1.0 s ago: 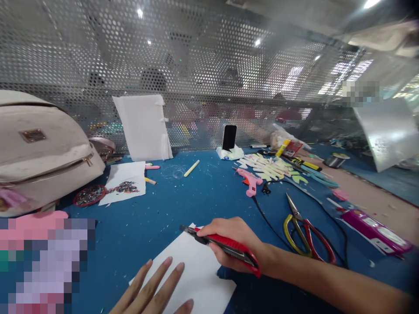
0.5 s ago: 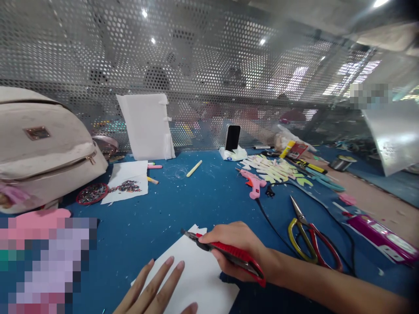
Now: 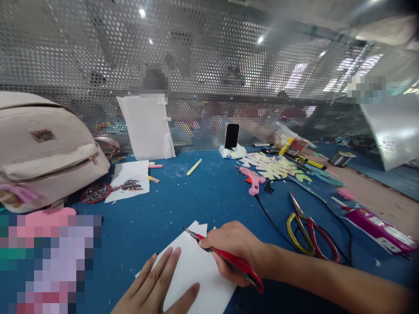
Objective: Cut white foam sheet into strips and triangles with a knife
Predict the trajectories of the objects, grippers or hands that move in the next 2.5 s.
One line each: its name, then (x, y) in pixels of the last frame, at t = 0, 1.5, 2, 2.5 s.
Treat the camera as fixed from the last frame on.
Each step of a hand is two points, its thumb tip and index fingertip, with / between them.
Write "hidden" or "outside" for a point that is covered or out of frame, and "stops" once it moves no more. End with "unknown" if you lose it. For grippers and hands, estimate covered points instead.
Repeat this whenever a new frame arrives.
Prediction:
red utility knife: (229, 258) hidden hidden outside
left hand: outside/(201, 285) outside/(204, 291) outside/(204, 295) outside/(201, 291)

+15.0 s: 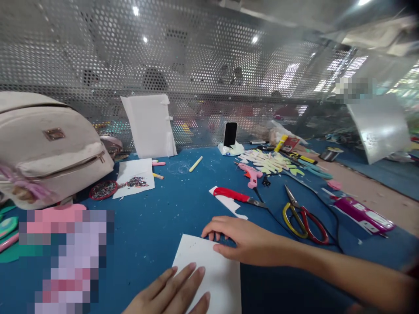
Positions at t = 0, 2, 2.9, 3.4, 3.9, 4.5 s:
red utility knife: (236, 195) (236, 195) (236, 195) (236, 195) (221, 192) (231, 181)
large white foam sheet: (211, 274) (203, 242) (206, 243) (201, 255) (200, 273) (200, 273)
small white foam triangle: hidden (162, 242) (157, 231) (165, 235) (166, 237) (161, 234)
left hand: (187, 308)/(210, 294) (166, 232)/(163, 231) (162, 236)/(164, 217) (156, 246)/(171, 232) (160, 242)/(170, 223) (149, 246)/(164, 244)
right hand: (217, 250)/(203, 241) (211, 216)/(200, 220) (213, 212)/(202, 213) (207, 239)/(196, 202) (218, 201)/(215, 193) (228, 181)/(228, 183)

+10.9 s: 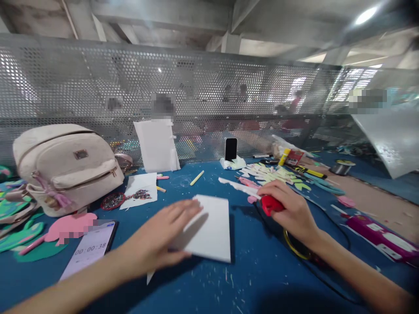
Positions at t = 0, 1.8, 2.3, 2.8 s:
red utility knife: (271, 205) (240, 253) (259, 255) (247, 262)
large white foam sheet: (206, 227) (191, 174) stops
jagged white foam strip: (242, 188) (200, 254) (201, 258) (202, 262)
left hand: (188, 244)/(202, 205) (198, 298)/(209, 282) unknown
right hand: (271, 203)/(258, 198) (225, 264)/(217, 254) (239, 256)/(239, 255) (235, 272)/(231, 263)

